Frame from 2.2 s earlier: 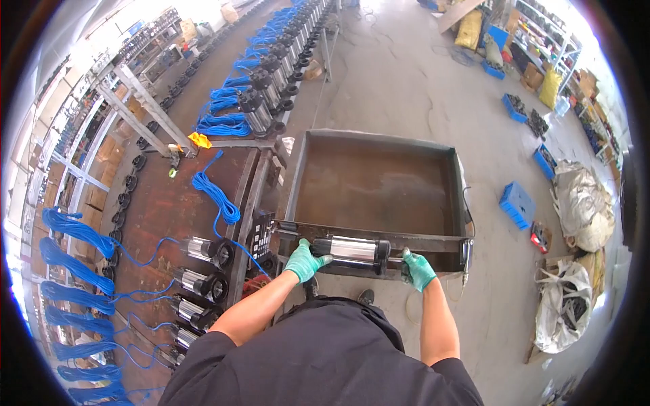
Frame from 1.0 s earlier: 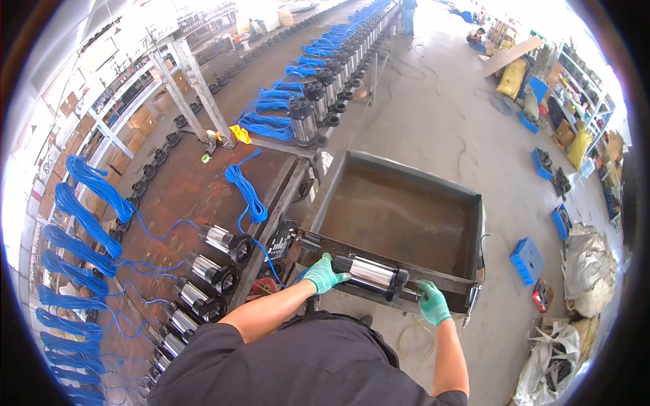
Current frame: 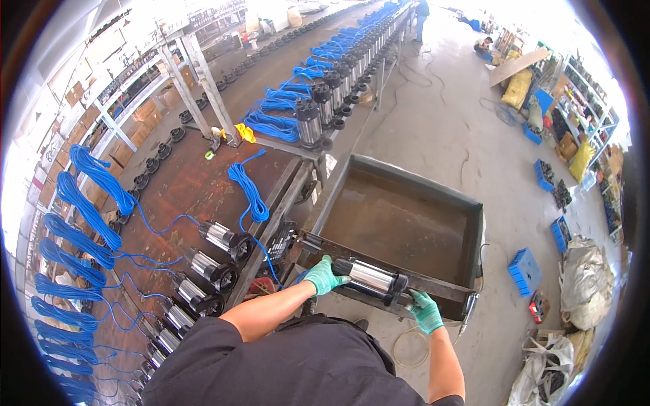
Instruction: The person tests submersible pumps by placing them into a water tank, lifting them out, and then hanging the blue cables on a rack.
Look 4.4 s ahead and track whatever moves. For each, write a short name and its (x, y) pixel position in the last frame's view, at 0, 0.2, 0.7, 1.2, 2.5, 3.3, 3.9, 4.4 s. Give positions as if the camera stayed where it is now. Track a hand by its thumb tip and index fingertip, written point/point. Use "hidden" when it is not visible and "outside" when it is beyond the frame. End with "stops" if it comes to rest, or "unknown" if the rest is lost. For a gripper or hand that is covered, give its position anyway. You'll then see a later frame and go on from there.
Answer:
metal air nozzle with clear hose: (469, 309) (469, 309) (469, 309) (469, 309) (417, 319) (419, 323) (463, 315) (465, 305)
long metal T-handle test fitting: (311, 246) (311, 246) (311, 246) (311, 246) (311, 246) (311, 246) (311, 246) (319, 263)
left hand: (349, 280)/(328, 259) (349, 279)/(328, 261) (347, 280)/(330, 263) (337, 276)/(326, 260) (332, 271)/(322, 255) (337, 273)/(322, 257) (339, 276)/(319, 256) (319, 261)/(316, 246)
right hand: (406, 305)/(410, 290) (410, 297)/(409, 290) (413, 292)/(410, 293) (454, 319)/(475, 316) (423, 296)/(418, 297) (421, 297)/(419, 294) (470, 296)/(471, 298) (416, 268)/(421, 265)

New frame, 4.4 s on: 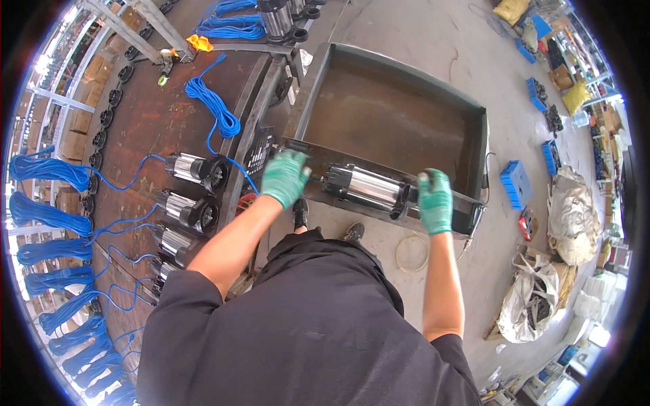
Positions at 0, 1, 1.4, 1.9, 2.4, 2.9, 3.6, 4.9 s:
left hand: (308, 171)/(301, 154) (296, 164)/(299, 163) (302, 159)/(306, 167) (302, 169)/(309, 162) (302, 174)/(308, 160) (306, 176)/(309, 159) (303, 156)/(302, 176) (307, 174)/(300, 168)
right hand: (423, 175)/(428, 171) (409, 173)/(411, 172) stops

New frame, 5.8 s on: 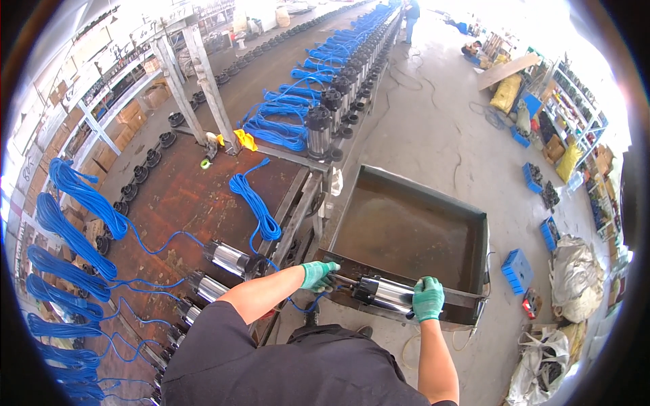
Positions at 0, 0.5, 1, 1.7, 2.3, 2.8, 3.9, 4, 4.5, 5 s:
metal air nozzle with clear hose: (478, 313) (478, 313) (478, 313) (478, 313) (478, 313) (478, 313) (412, 297) (385, 295) (308, 284) (311, 281)
long metal T-handle test fitting: (342, 279) (343, 281) (344, 279) (338, 279) (321, 271) (317, 268) (342, 275) stops
left hand: (340, 265)/(335, 279) (338, 275)/(338, 275) (337, 281)/(334, 279) (330, 284)/(327, 274) (317, 272)/(308, 268) (318, 272)/(318, 267) (389, 297)/(387, 272) (389, 288)/(388, 274) (296, 253)/(303, 265) (316, 256)/(317, 269)
right hand: (421, 281)/(423, 281) (420, 282)/(422, 282) (420, 281)/(422, 281) (419, 280)/(420, 281) (409, 275)/(411, 279) (409, 276)/(410, 278) (391, 315)/(397, 305) (369, 313)/(373, 299) (408, 286)/(411, 281) (417, 283)/(418, 280)

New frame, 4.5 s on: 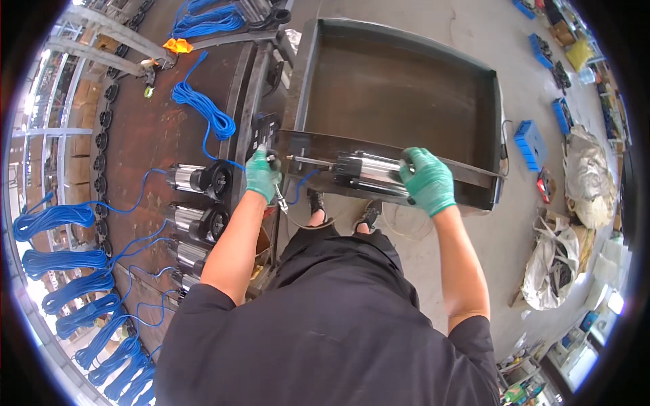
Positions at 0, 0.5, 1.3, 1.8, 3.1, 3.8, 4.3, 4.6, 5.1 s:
steel and black submersible pump with blue cable: (379, 174) (383, 174) (384, 174) (398, 177) (383, 175) (431, 123) (398, 116) (389, 111) (391, 115)
metal air nozzle with clear hose: (275, 181) (280, 175) (283, 174) (397, 198) (502, 185) stops
long metal T-handle test fitting: (310, 161) (310, 161) (310, 161) (310, 161) (310, 161) (370, 106) (349, 104) (342, 104) (343, 106)
left hand: (262, 143)/(272, 154) (285, 140)/(291, 154) (287, 140)/(290, 151) (393, 143)/(412, 163) (293, 198)/(290, 196) (320, 123)/(312, 122) (337, 113)/(328, 125) (335, 112)/(325, 126) (330, 112)/(319, 124)
right hand: (405, 163)/(408, 155) (416, 157)/(417, 153) (416, 158)/(417, 153) (387, 232)/(396, 204) (415, 181)/(419, 166) (462, 122)/(463, 120) (425, 116)/(427, 105) (417, 115)/(420, 100) (476, 147)/(477, 143)

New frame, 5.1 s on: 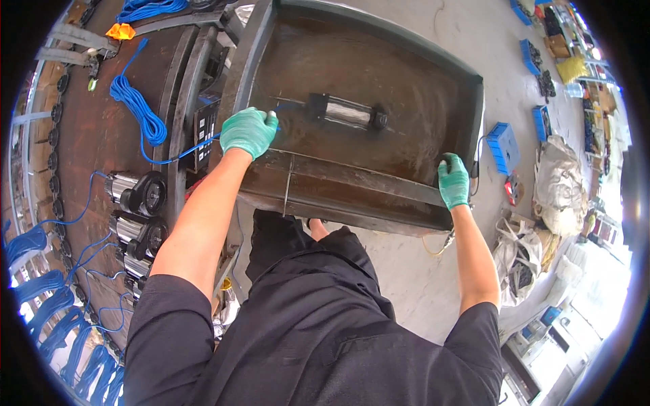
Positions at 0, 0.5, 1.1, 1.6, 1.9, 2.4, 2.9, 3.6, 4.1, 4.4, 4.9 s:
steel and black submersible pump with blue cable: (347, 113) (347, 113) (347, 113) (347, 113) (347, 113) (347, 113) (347, 113) (347, 113) (357, 124) (364, 121) (355, 124)
short metal T-handle test fitting: (395, 131) (395, 131) (395, 131) (395, 131) (395, 131) (395, 131) (395, 131) (395, 131) (397, 137) (397, 139) (389, 145)

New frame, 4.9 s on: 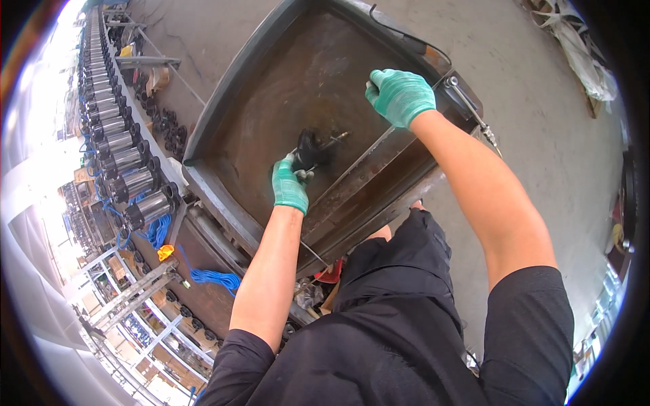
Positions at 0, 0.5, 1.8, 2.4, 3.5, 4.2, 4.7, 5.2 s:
steel and black submersible pump with blue cable: (307, 154) (311, 157) (298, 166) (260, 254) (333, 220) (337, 219) (339, 226) (339, 226)
short metal T-handle test fitting: (335, 140) (338, 146) (323, 165) (317, 212) (391, 175) (399, 164) (405, 174) (404, 166)
long metal T-handle test fitting: hidden hidden hidden (228, 274) (299, 241) (306, 237) stops
left hand: (288, 153)/(292, 155) (290, 158)/(293, 159) (273, 178)/(267, 187) (278, 246)/(269, 266) (279, 259)/(282, 259) (300, 262)/(290, 248) (285, 246)/(294, 240) (284, 242)/(295, 248)
right hand: (373, 84)/(382, 86) (373, 84)/(381, 85) (369, 85)/(383, 85) (325, 210)/(324, 196) (404, 185)/(400, 168) (393, 156)/(412, 170) (407, 173)/(397, 166) (401, 180)/(393, 170)

